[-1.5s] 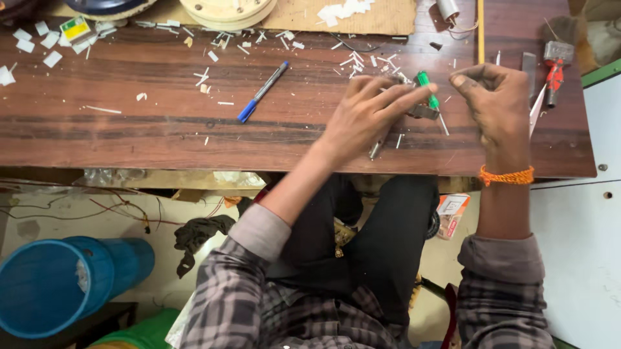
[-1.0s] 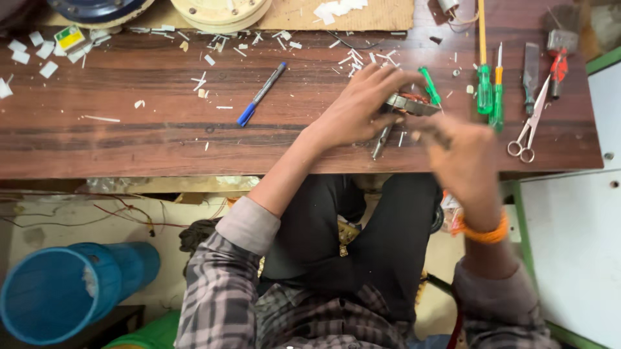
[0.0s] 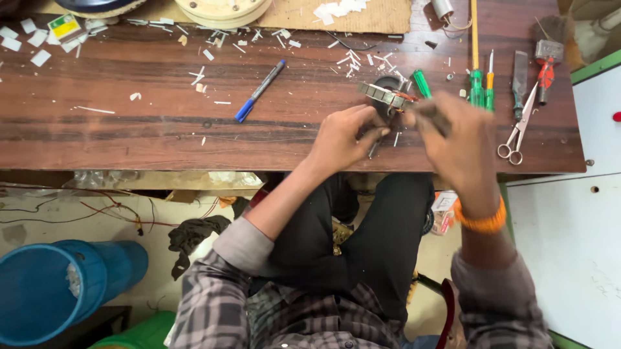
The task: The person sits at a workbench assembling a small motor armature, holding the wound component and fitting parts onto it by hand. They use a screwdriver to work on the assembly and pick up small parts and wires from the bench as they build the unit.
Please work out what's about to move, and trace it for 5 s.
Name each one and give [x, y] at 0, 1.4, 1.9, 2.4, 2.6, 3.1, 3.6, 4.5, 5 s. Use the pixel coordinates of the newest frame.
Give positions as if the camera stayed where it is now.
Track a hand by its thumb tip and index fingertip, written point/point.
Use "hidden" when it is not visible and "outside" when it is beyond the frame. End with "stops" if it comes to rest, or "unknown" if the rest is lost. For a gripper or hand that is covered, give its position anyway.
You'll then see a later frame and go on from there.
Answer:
dark thin wire-winding tool: [434, 118] [447, 128] [407, 154] [440, 165] [432, 113] [444, 72] [498, 95] [404, 151] [448, 162]
left hand: [385, 132]/[378, 126] [391, 113]/[423, 61] [384, 133]/[412, 123] [376, 134]/[384, 126] [376, 119]/[376, 113] [391, 109]/[390, 110] [393, 118]/[420, 78] [379, 130]/[404, 123] [375, 139]/[380, 128]
right hand: [415, 114]/[421, 109] [423, 128]/[425, 121] [394, 148]/[398, 146] [417, 157]/[420, 149] [410, 111]/[412, 107] [419, 69]/[423, 64] [467, 90]/[465, 88] [394, 144]/[398, 143] [423, 153]/[428, 147]

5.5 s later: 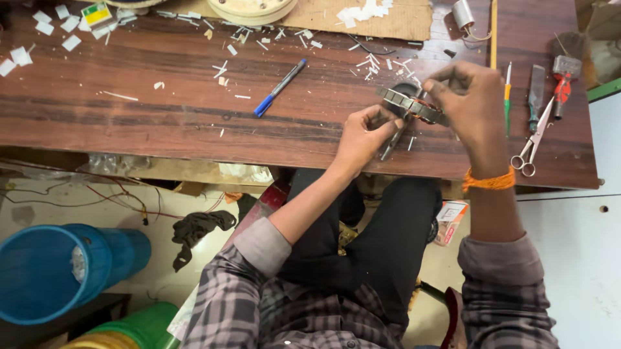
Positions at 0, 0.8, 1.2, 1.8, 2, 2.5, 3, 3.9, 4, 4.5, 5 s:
dark thin wire-winding tool: [452, 85] [507, 100] [436, 143] [459, 169] [460, 140] [457, 89] [504, 97] [421, 159] [424, 167] [444, 114] [460, 88]
left hand: [402, 121]/[398, 125] [417, 122]/[453, 78] [414, 124]/[449, 82] [390, 138]/[407, 131] [395, 137]/[404, 128] [406, 117]/[405, 117] [417, 124]/[451, 89] [392, 135]/[416, 128] [395, 133]/[411, 130] [400, 131]/[398, 126] [410, 118]/[404, 123]
right hand: [428, 86]/[431, 84] [475, 97]/[475, 95] [420, 138]/[419, 131] [436, 160]/[441, 154] [437, 133]/[441, 127] [436, 86]/[440, 84] [474, 97]/[473, 94] [410, 150]/[413, 148] [412, 155]/[416, 154] [424, 111]/[430, 106] [439, 91]/[441, 88]

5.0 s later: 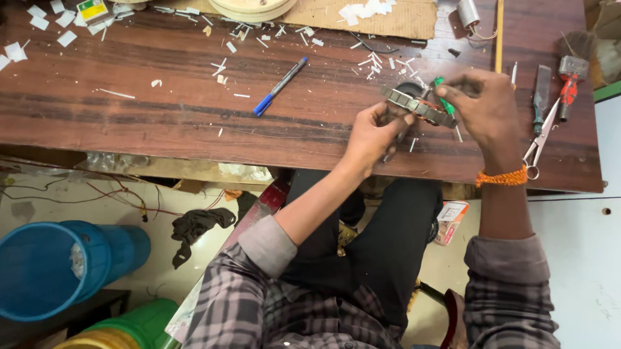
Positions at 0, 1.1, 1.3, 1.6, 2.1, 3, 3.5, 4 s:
dark thin wire-winding tool: [464, 88] [425, 150] [417, 167] [465, 180] [460, 80] [468, 136] [418, 176] [449, 121]
left hand: [412, 118]/[406, 123] [404, 130]/[445, 114] [397, 135]/[422, 130] [388, 138]/[404, 131] [407, 120]/[406, 119] [415, 122]/[441, 78] [400, 147]/[426, 135] [398, 135]/[399, 130]
right hand: [442, 90]/[444, 88] [418, 144]/[421, 141] [407, 160]/[410, 156] [439, 171]/[443, 162] [432, 79]/[436, 75] [443, 134]/[447, 127] [407, 165]/[411, 165] [428, 116]/[434, 107]

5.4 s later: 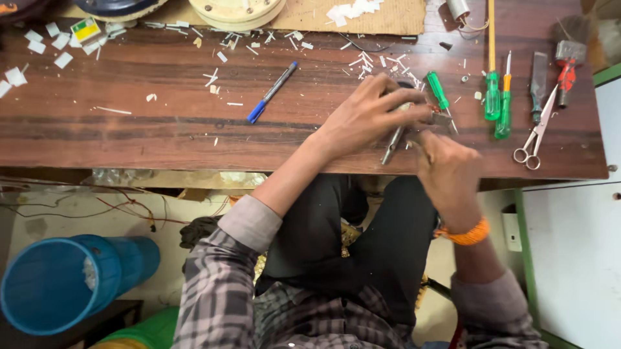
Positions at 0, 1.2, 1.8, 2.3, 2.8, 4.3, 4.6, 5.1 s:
dark thin wire-winding tool: [423, 150] [463, 83] [490, 120] [419, 160] [446, 140] [432, 151] [417, 164] [459, 146]
left hand: [400, 126]/[425, 112] [407, 116]/[400, 117] [411, 124]/[429, 79] [393, 145]/[414, 135] [395, 138]/[389, 131] [405, 122]/[435, 91] [394, 138]/[415, 131] [391, 144]/[392, 134]
right hand: [411, 144]/[419, 142] [439, 82]/[445, 78] [459, 122]/[461, 116] [408, 152]/[413, 151] [426, 132]/[431, 129] [416, 144]/[420, 138] [406, 158]/[407, 155] [432, 140]/[438, 132]

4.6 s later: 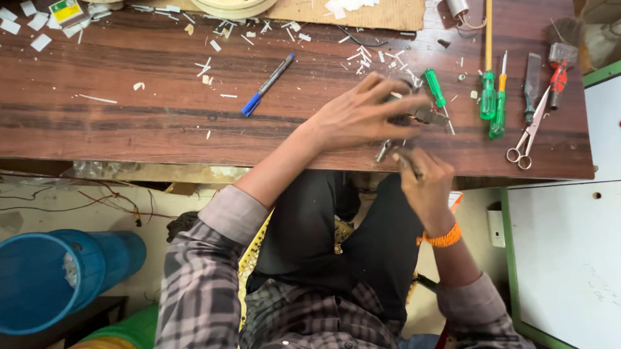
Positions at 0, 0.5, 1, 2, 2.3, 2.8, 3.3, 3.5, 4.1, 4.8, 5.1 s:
motor stator with copper windings and shaft: [412, 109] [406, 104] [409, 103] [413, 111] [412, 111] [412, 110] [412, 109] [412, 110] [402, 114] [401, 119] [401, 121]
dark thin wire-winding tool: [411, 162] [456, 145] [458, 86] [447, 148] [442, 144] [439, 148] [421, 152] [412, 152] [404, 155] [404, 168] [409, 170]
left hand: [391, 135]/[412, 128] [387, 141]/[389, 131] [401, 115]/[395, 110] [400, 119]/[422, 89] [405, 120]/[427, 100] [399, 118]/[428, 101] [404, 117]/[428, 101] [398, 118]/[425, 100] [369, 130]/[411, 88] [374, 137]/[404, 106] [375, 138]/[403, 106]
right hand: [401, 156]/[402, 152] [429, 137]/[435, 130] [437, 87]/[443, 84] [425, 135]/[430, 130] [423, 135]/[428, 129] [422, 132]/[425, 124] [413, 145]/[414, 136] [414, 147]/[405, 131] [407, 147]/[399, 131] [399, 153]/[403, 145] [407, 156]/[406, 147]

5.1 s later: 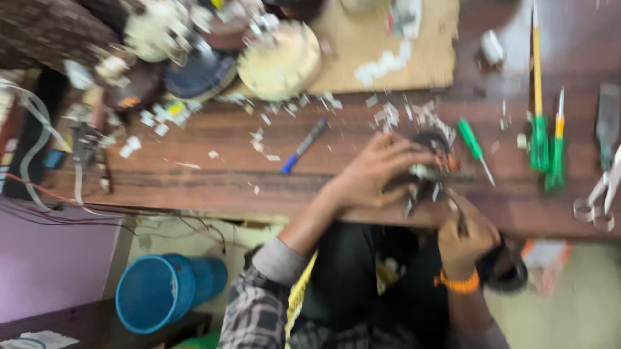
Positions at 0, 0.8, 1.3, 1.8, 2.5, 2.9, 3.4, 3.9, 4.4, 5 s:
motor stator with copper windings and shaft: [434, 173] [436, 161] [438, 156] [440, 153] [438, 157] [441, 163] [447, 163] [446, 164] [446, 157] [453, 154]
dark thin wire-winding tool: [459, 219] [441, 211] [482, 227] [483, 135] [547, 130] [519, 178] [471, 201] [475, 214] [509, 211] [510, 121]
left hand: [410, 189]/[432, 158] [408, 183]/[437, 181] [412, 188]/[429, 181] [432, 176]/[424, 176] [430, 176]/[460, 165] [438, 170]/[458, 127] [445, 174]/[453, 148] [434, 194]/[461, 182] [441, 193]/[440, 185] [447, 168]/[447, 169]
right hand: [456, 203]/[453, 195] [442, 200]/[436, 188] [457, 215]/[460, 208] [456, 138]/[458, 130] [510, 126]/[513, 122] [486, 178]/[486, 169] [461, 190]/[459, 183] [454, 205]/[458, 204] [471, 203]/[475, 193] [481, 126]/[487, 120]

